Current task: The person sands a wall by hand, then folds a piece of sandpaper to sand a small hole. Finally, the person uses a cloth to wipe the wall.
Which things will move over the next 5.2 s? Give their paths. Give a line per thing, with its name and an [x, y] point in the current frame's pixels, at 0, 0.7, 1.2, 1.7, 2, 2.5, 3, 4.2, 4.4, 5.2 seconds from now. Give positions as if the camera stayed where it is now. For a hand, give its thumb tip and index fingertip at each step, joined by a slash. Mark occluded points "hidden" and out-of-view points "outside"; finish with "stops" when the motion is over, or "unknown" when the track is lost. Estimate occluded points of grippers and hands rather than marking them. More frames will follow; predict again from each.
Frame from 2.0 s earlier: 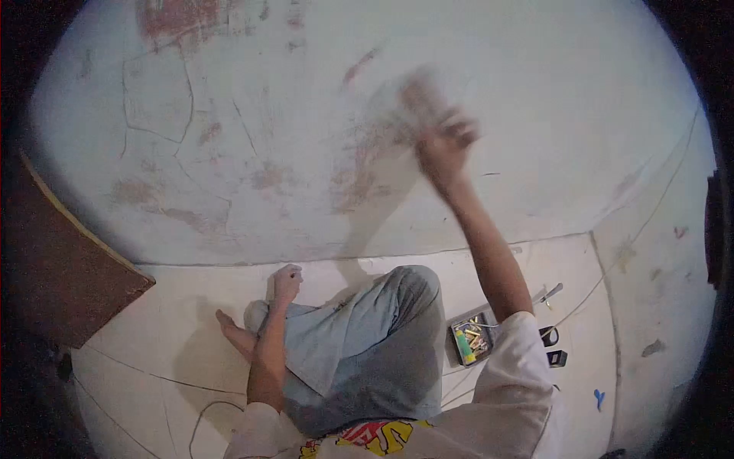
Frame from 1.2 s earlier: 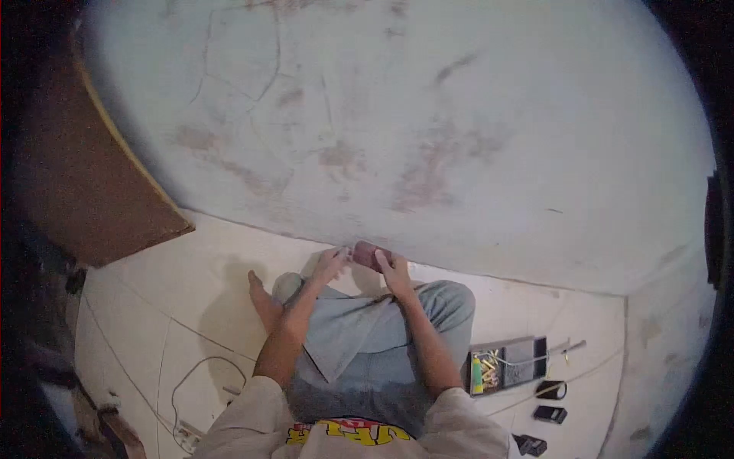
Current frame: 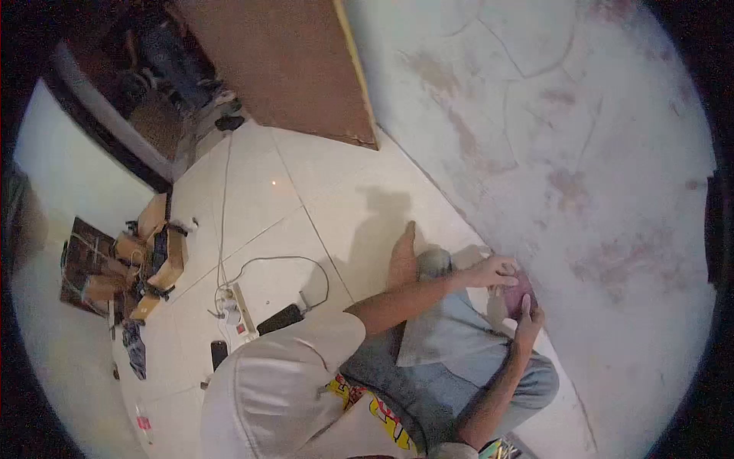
maroon sandpaper with white backing: [517, 294] [520, 297] [528, 301] [517, 288] [519, 298] [505, 310] [591, 143] [667, 133] [646, 169] [630, 184]
left hand: [513, 280]/[516, 265] [515, 284]/[515, 268] [512, 301]/[525, 283] [513, 266]/[510, 281] [519, 274]/[501, 282] [501, 320]/[522, 293] [576, 166]/[606, 128] [660, 167]/[681, 126] [641, 199]/[659, 165] [624, 211]/[648, 177]
right hand: [526, 293]/[523, 293] [531, 293]/[526, 295] [540, 295]/[527, 287] [528, 298]/[523, 302] [528, 299]/[514, 306] [513, 305]/[507, 298] [542, 306]/[523, 306] [512, 303]/[523, 296] [516, 307]/[523, 304] [508, 307]/[520, 299]

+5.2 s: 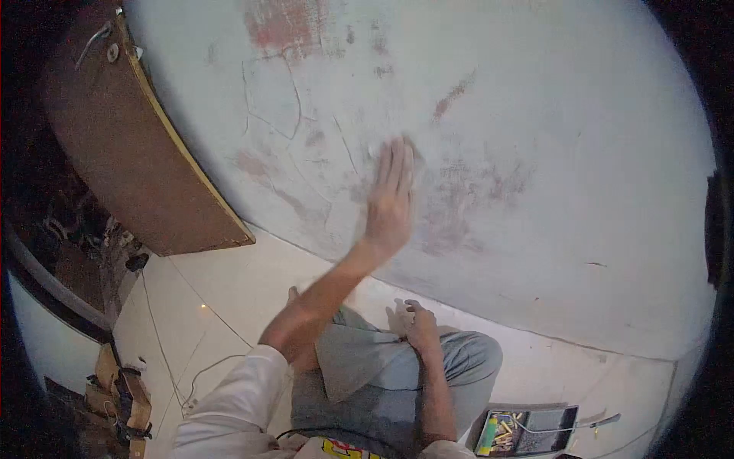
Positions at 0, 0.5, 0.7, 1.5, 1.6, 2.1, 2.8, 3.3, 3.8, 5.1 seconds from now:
maroon sandpaper with white backing: [396, 161] [394, 182] [374, 70] [395, 188] [395, 171] [390, 189] [393, 195] [394, 183] [392, 177] [386, 136]
left hand: [411, 182]/[404, 143] [400, 198]/[401, 164] [395, 101]/[382, 56] [404, 200]/[405, 165] [408, 187]/[407, 152] [396, 205]/[401, 169] [404, 208]/[403, 178] [398, 199]/[402, 166] [397, 192]/[402, 157] [395, 162]/[393, 118]

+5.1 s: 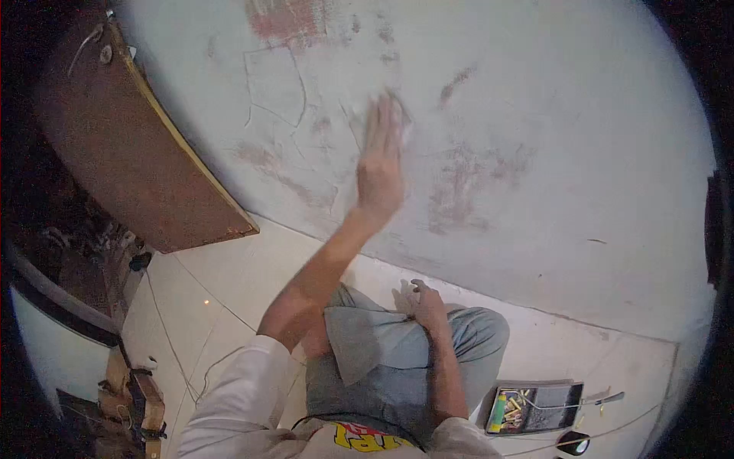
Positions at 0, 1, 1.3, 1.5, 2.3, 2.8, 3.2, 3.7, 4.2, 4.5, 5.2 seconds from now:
maroon sandpaper with white backing: [387, 119] [387, 130] [385, 126] [385, 131] [379, 124] [361, 91] [373, 99] [360, 95] [346, 84] [375, 166] [334, 76]
left hand: [397, 144]/[393, 102] [392, 152]/[397, 109] [399, 144]/[395, 102] [400, 151]/[396, 112] [399, 145]/[388, 104] [384, 124]/[369, 82] [386, 122]/[389, 79] [369, 127]/[379, 88] [359, 118]/[371, 86] [366, 168]/[390, 144] [347, 102]/[346, 62]

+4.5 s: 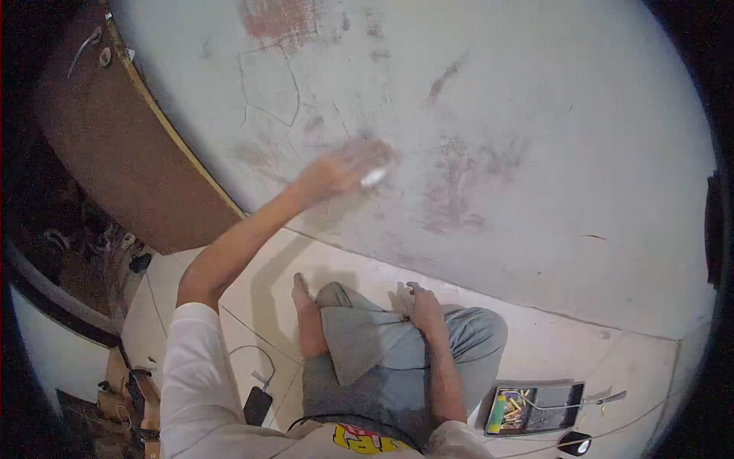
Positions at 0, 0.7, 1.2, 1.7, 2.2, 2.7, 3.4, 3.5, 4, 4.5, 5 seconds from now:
maroon sandpaper with white backing: [368, 163] [326, 73] [321, 60] [346, 57] [322, 77] [312, 71] [388, 165] [388, 183] [383, 175] [403, 167] [380, 179]
left hand: [360, 166]/[383, 141] [340, 100]/[338, 60] [346, 97]/[336, 57] [350, 89]/[345, 41] [350, 99]/[322, 59] [346, 88]/[310, 53] [385, 176]/[386, 141] [392, 197]/[398, 165] [385, 185]/[382, 150] [395, 172]/[389, 138] [385, 191]/[383, 157]

